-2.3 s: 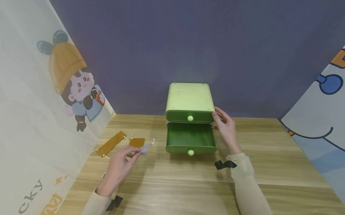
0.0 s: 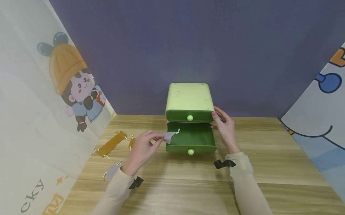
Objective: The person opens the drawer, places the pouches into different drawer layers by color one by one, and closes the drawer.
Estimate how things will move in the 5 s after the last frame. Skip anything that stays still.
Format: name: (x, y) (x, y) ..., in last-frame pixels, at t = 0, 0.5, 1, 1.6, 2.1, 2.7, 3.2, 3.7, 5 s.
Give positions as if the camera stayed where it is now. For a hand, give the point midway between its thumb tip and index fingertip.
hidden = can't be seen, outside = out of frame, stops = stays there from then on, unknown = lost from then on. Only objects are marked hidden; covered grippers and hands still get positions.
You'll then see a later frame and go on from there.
gray drawstring pouch: (169, 137) (177, 136) (182, 135) (184, 132) (187, 132) (186, 138) stops
left hand: (164, 140) (174, 138) (178, 136) (182, 134) (186, 133) (185, 132) (183, 132) (176, 134) (162, 142)

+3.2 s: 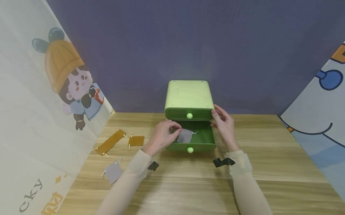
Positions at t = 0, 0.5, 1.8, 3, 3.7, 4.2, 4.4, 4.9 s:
left hand: (183, 131) (176, 132) (161, 140) (141, 153) (122, 157) (118, 167) (114, 170) (114, 174)

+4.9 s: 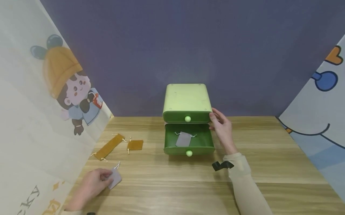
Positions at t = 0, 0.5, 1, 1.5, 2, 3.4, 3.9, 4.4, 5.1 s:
gray drawstring pouch: (114, 179) (115, 178) (115, 177) (114, 174) (116, 172) (122, 168) (125, 164) (132, 157) (139, 154)
left hand: (112, 179) (113, 181) (112, 180) (110, 176) (112, 170) (119, 166) (123, 162) (130, 156) (137, 152)

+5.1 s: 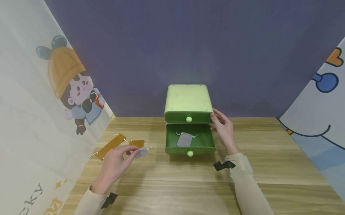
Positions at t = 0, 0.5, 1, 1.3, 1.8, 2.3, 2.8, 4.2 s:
gray drawstring pouch: (141, 152) (146, 148) (152, 147) (156, 145) (163, 141) (170, 138) (175, 134) (181, 135)
left hand: (138, 152) (145, 149) (150, 147) (154, 146) (162, 143) (169, 140) (174, 136) (180, 134)

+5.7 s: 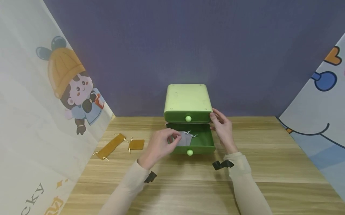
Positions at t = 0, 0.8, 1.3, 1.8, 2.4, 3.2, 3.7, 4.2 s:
left hand: (182, 139) (192, 155) (193, 156) (192, 154) (191, 152) (191, 150) (191, 147) (190, 143)

